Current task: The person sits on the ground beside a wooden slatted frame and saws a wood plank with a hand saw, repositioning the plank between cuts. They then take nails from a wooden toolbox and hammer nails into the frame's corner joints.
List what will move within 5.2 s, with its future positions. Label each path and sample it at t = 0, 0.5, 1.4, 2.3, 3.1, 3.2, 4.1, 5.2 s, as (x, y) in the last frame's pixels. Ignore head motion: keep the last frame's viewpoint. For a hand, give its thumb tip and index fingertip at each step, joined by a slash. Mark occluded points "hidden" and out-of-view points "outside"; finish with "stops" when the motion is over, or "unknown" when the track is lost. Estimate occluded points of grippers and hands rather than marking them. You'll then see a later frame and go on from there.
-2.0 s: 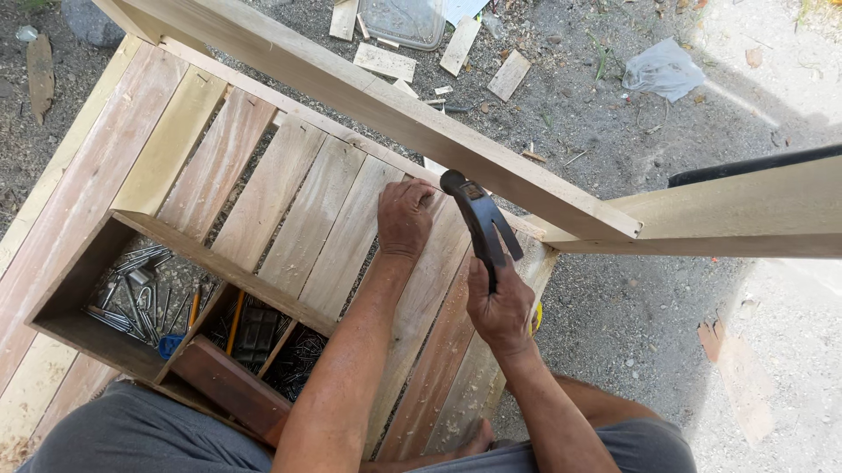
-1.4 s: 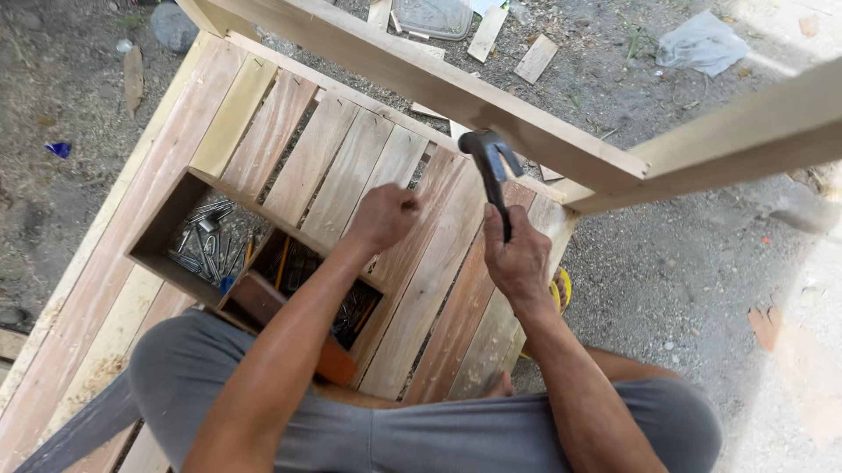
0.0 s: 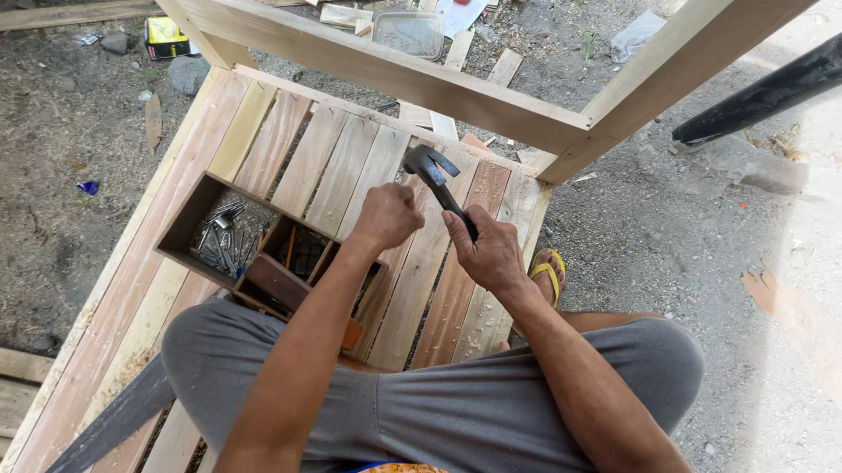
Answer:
black claw hammer: (446, 197) (508, 184) (514, 189) (503, 190) (470, 194) (454, 197) (410, 208) (535, 198)
left hand: (411, 216)/(406, 216) (458, 181)/(454, 177) (468, 172)/(465, 167) (464, 174)/(466, 170) (419, 204)/(422, 202) (390, 218)/(395, 216) (356, 260)/(357, 260) (480, 175)/(483, 177)
right hand: (447, 216)/(462, 232) (505, 199)/(512, 220) (507, 207)/(513, 217) (497, 209)/(501, 217) (467, 206)/(478, 218) (451, 210)/(466, 222) (411, 227)/(428, 240) (531, 216)/(537, 234)

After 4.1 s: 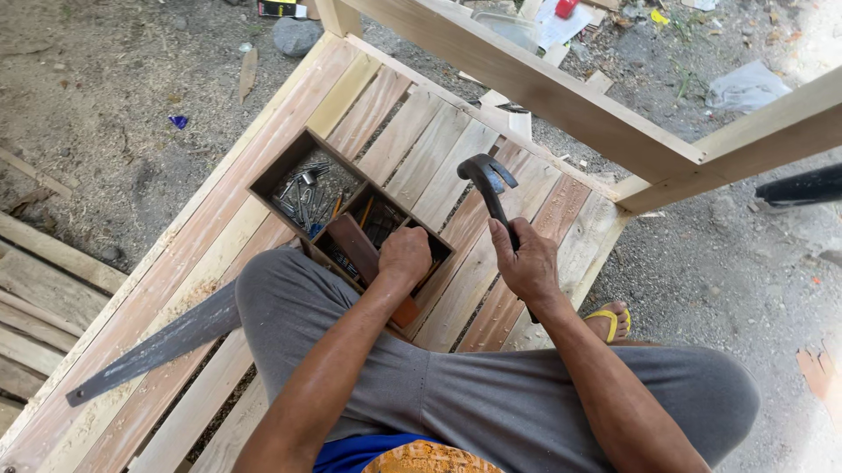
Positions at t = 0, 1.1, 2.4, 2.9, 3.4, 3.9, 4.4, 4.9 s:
black claw hammer: (495, 206) (616, 224) (611, 238) (610, 240) (598, 235) (562, 217) (459, 217) (471, 221)
left hand: (419, 245)/(418, 246) (557, 191)/(559, 193) (568, 204)/(571, 200) (568, 207)/(571, 202) (565, 207)/(569, 201) (486, 218)/(487, 218) (423, 247)/(421, 251) (421, 238)/(422, 231)
right hand: (493, 224)/(503, 241) (610, 241)/(609, 260) (599, 249)/(601, 263) (594, 247)/(599, 256) (591, 249)/(596, 255) (554, 231)/(555, 244) (460, 233)/(470, 244) (472, 241)/(483, 256)

